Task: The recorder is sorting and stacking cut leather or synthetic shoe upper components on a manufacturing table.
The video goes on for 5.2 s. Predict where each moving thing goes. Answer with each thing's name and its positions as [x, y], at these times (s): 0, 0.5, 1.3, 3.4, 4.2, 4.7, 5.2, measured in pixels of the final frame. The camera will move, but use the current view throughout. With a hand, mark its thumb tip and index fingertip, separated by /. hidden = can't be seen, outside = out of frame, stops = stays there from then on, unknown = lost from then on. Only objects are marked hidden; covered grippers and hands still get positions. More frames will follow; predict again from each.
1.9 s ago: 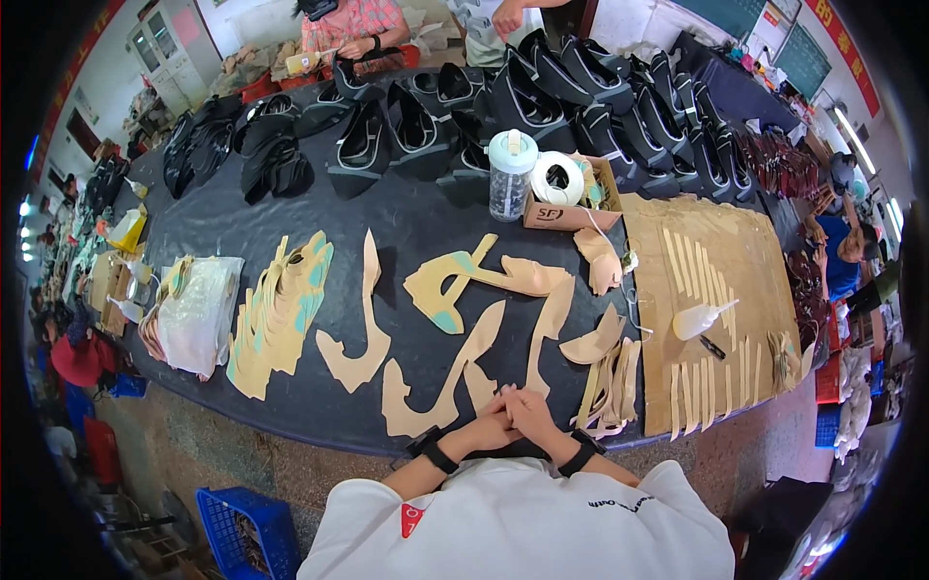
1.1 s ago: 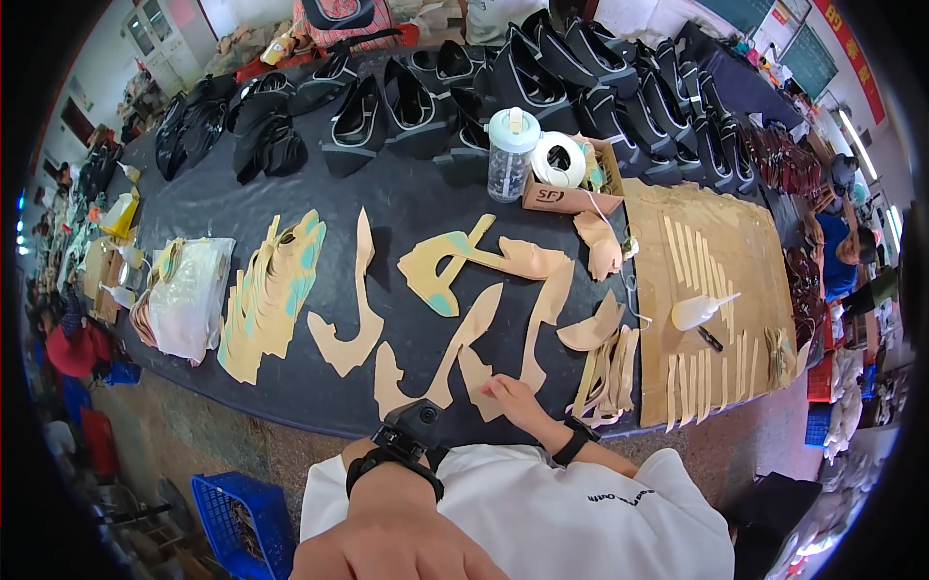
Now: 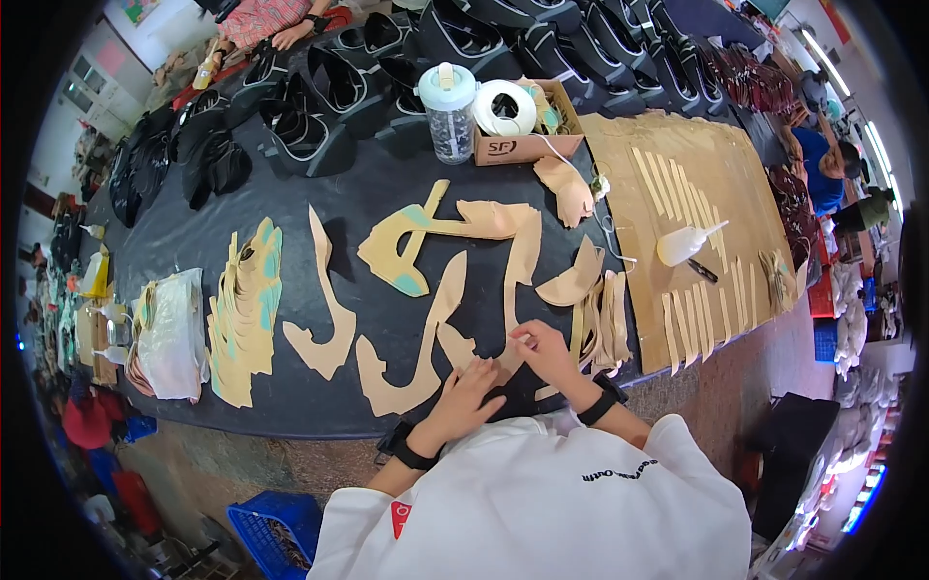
right hand: [515, 343]/[515, 336] [523, 341]/[521, 337] [505, 349]/[507, 343] outside/[795, 551] [452, 373]/[467, 389] [455, 375]/[461, 393] [451, 378]/[437, 377]

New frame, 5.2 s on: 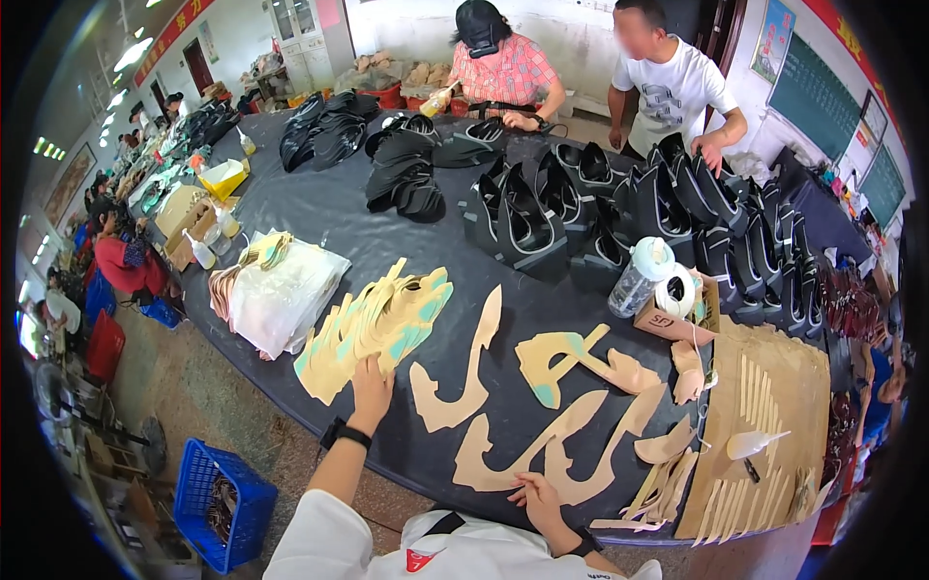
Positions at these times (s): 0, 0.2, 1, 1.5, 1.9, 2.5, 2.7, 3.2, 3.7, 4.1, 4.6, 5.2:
tan U-shaped shoe upper piece: hidden [372, 337] [348, 335] [454, 469] [424, 464] [401, 465] [404, 465] [393, 459] [397, 460] [411, 459] stops
left hand: [392, 375]/[380, 357] [393, 369]/[378, 355] [335, 331]/[336, 325] [440, 442]/[450, 421] [406, 450]/[414, 419] [387, 453]/[396, 423] [390, 453]/[398, 422] [375, 437]/[389, 407] [383, 431]/[380, 404] [405, 436]/[387, 403] [404, 436]/[388, 405] [388, 435]/[370, 406]
right hand: [530, 482]/[517, 476] [513, 488]/[500, 483] [451, 467]/[436, 463] [491, 434]/[473, 428] [451, 451]/[449, 436] [442, 455]/[447, 447] [444, 454]/[449, 447] [438, 457]/[439, 459] [439, 463]/[439, 467] [444, 462]/[443, 467] [450, 474]/[446, 478] [482, 488]/[474, 489]

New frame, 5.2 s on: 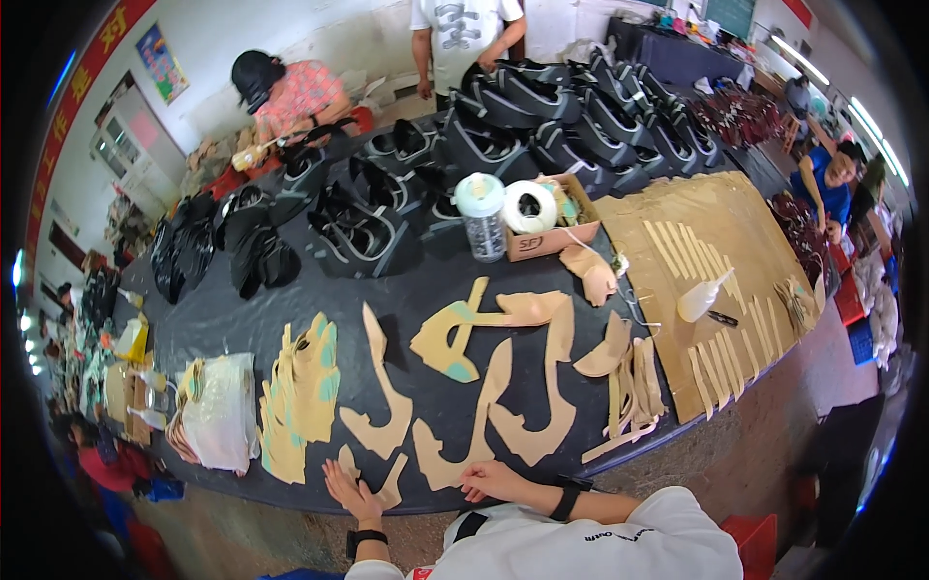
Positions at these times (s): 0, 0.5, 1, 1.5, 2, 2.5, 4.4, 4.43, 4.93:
tan crescent heel piece: [605, 349] [605, 349] [605, 349] [613, 394] [552, 436] [427, 455] [360, 480] stops
left hand: [359, 478]/[333, 462] [383, 446]/[355, 426] [576, 415]/[563, 387] [578, 376]/[578, 355] [513, 410]/[542, 399] [397, 424]/[419, 417] [345, 458]/[361, 466] stops
right hand: [462, 478]/[460, 482] [552, 447]/[545, 451] [619, 355]/[627, 344] [609, 374]/[605, 362] [551, 412]/[552, 406] [439, 438]/[441, 433] [362, 469]/[354, 461] [362, 470]/[355, 462] [362, 466]/[365, 461]

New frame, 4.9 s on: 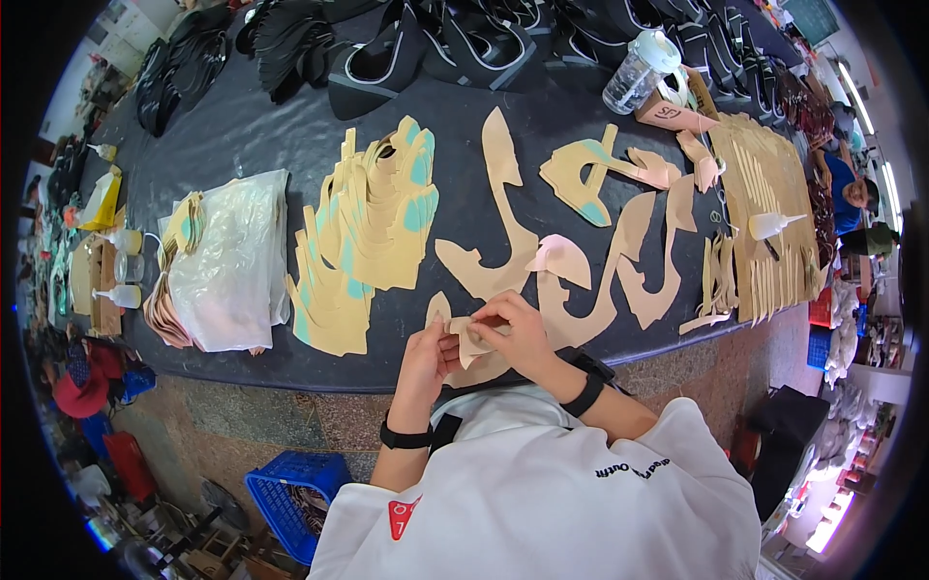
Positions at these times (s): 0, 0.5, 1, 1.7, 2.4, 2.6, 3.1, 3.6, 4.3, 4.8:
tan crescent heel piece: [469, 342] [401, 305] [377, 306] [377, 306] [377, 306] [377, 306] [377, 306] [377, 306] [370, 303] [572, 207]
pinkish tan crescent heel piece: [562, 258] [562, 258] [562, 258] [562, 258] [562, 258] [562, 258] [562, 258] [562, 258] [559, 243] [616, 253]
tan crescent heel piece: hidden [503, 310] [538, 327] [568, 311] [562, 307] [562, 306] [553, 310] [544, 296] [564, 320] [564, 320]
left hand: [438, 318]/[466, 323] [356, 315]/[377, 301] [483, 338]/[477, 323] [509, 316]/[506, 315] [510, 316]/[508, 320] [511, 316]/[508, 320] [502, 317]/[499, 321] [441, 322]/[399, 306] [342, 319]/[323, 313] [537, 236]/[510, 201]
right hand: [476, 327]/[479, 319] [520, 289]/[519, 282] [532, 329]/[528, 326] [532, 303]/[533, 298] [538, 324]/[533, 308] [535, 324]/[530, 307] [530, 338]/[523, 316] [526, 320]/[527, 308] [553, 261]/[558, 252] [621, 255]/[627, 237]

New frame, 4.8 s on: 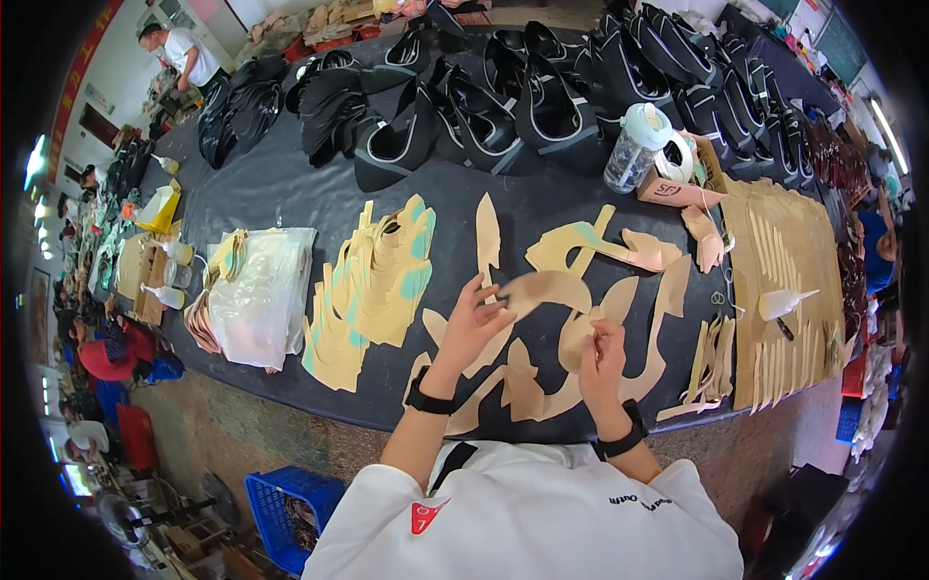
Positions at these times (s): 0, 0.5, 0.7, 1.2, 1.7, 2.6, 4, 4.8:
tan crescent heel piece: [546, 290] [580, 289] stops
pinkish tan crescent heel piece: [579, 338] [524, 381] [531, 377] [549, 366] [565, 356] [586, 313] [596, 316] [595, 320]
tan U-shaped shoe upper piece: hidden [397, 286] [394, 298] [269, 347] [492, 331] [485, 335] stops
left hand: [507, 315]/[490, 281] [388, 306]/[375, 293] [380, 311]/[368, 292] [244, 327]/[247, 303] [477, 313]/[491, 296] [534, 325]/[531, 317] [542, 323]/[538, 320] [547, 319]/[540, 319]
right hand: [589, 340]/[597, 322] [505, 353]/[497, 342] [412, 352]/[406, 319] [391, 340]/[401, 327] [554, 371]/[572, 339] [580, 339]/[581, 331] [564, 340]/[566, 322] [564, 342]/[565, 321]

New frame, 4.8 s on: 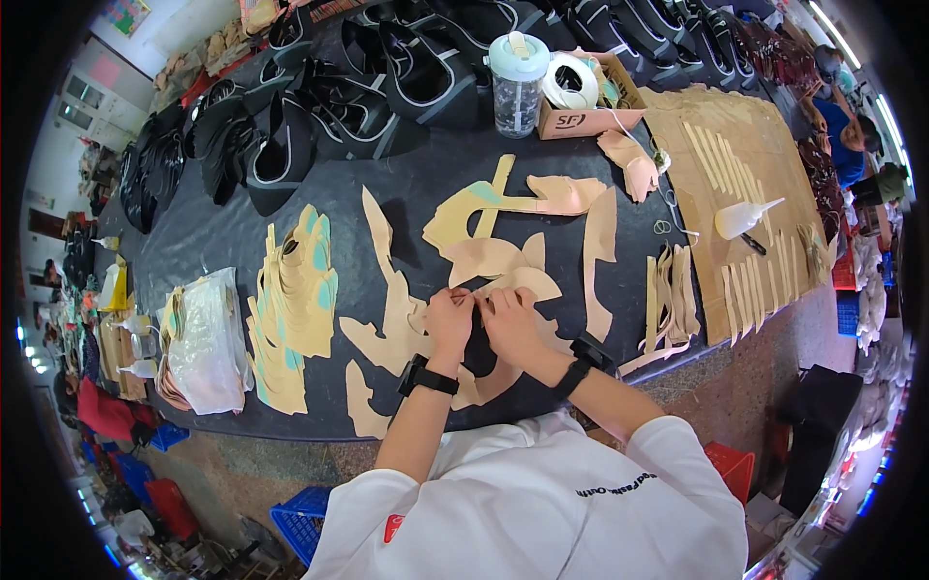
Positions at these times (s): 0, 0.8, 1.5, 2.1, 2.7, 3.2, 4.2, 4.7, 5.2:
pinkish tan crescent heel piece: [521, 284] [523, 275] [437, 288] [445, 310] [442, 310] [360, 284] [367, 240] stops
tan crescent heel piece: [466, 389] [466, 389] [466, 389] [446, 370] stops
tan U-shaped shoe upper piece: [409, 331] [434, 329] [371, 342] [361, 353] [368, 353] [294, 385] [266, 400] stops
left hand: [469, 295]/[463, 296] [413, 330]/[391, 312] [341, 341]/[323, 321] [425, 391]/[425, 379] [345, 349]/[331, 342] [291, 381]/[281, 359] [310, 395]/[310, 399] [290, 382]/[268, 384] [278, 379]/[271, 368]
right hand: [490, 316]/[486, 294] [503, 309]/[495, 299] [432, 309]/[418, 304] [462, 396]/[450, 381] [448, 327]/[441, 320] [373, 301]/[368, 303] [373, 302]/[363, 297] [292, 356]/[287, 336] [303, 367]/[298, 354]

